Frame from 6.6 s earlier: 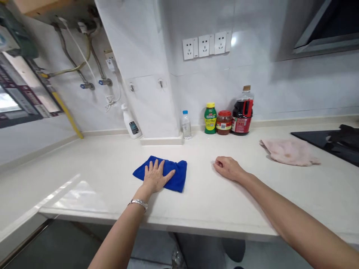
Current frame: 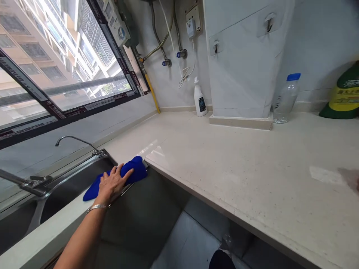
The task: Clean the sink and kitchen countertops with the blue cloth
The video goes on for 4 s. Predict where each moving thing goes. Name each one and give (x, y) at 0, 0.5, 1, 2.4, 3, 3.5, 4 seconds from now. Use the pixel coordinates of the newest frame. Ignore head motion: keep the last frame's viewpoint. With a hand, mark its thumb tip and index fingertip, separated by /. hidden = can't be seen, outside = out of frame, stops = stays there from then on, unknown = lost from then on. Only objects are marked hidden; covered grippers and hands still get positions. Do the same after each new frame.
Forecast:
blue cloth: hidden (126, 164) (184, 147) (339, 202) (274, 150) (241, 134) (250, 140)

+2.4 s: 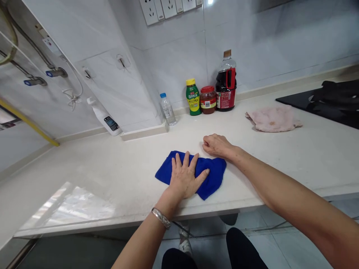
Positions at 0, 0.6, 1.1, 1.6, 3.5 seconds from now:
blue cloth: (192, 173) (169, 152) (150, 147) (154, 150) (311, 162)
left hand: (209, 171)/(197, 154) (179, 151)/(176, 142) (161, 140)/(154, 136) (167, 143)/(156, 140) unknown
right hand: (204, 146)/(205, 147) (205, 144)/(205, 145) (204, 145)/(204, 145) (203, 140)/(203, 142) (300, 167)/(281, 151)

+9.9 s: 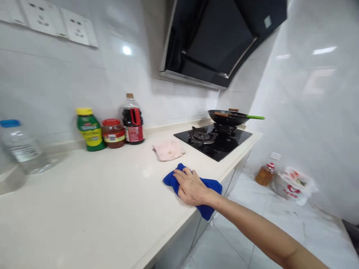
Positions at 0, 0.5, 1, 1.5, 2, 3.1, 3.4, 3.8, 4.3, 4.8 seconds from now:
blue cloth: (193, 189) (145, 188) (135, 169) (105, 174) (47, 220) outside outside outside outside outside
right hand: (179, 191)/(172, 177) (128, 192)/(127, 177) (117, 167)/(125, 161) (80, 176)/(90, 168) (6, 245)/outside (55, 258)/(52, 266) (45, 251)/(35, 243) (32, 265)/(33, 257) outside outside

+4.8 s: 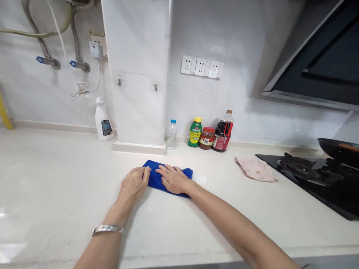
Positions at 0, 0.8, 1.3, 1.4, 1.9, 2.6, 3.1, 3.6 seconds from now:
blue cloth: (167, 178) (238, 227) (164, 214) (151, 210) (121, 184) (180, 172) (220, 199) (162, 236)
left hand: (148, 169)/(151, 172) (152, 172)/(155, 178) (95, 187)/(103, 194) (67, 195)/(78, 202) (51, 202)/(60, 214) (46, 208)/(57, 212) (49, 204)/(58, 209) (46, 207)/(59, 212)
right hand: (162, 179)/(156, 171) (243, 235)/(224, 215) (161, 228)/(154, 204) (146, 226)/(142, 202) (111, 192)/(115, 178) (172, 171)/(174, 163) (207, 201)/(204, 185) (161, 256)/(150, 222)

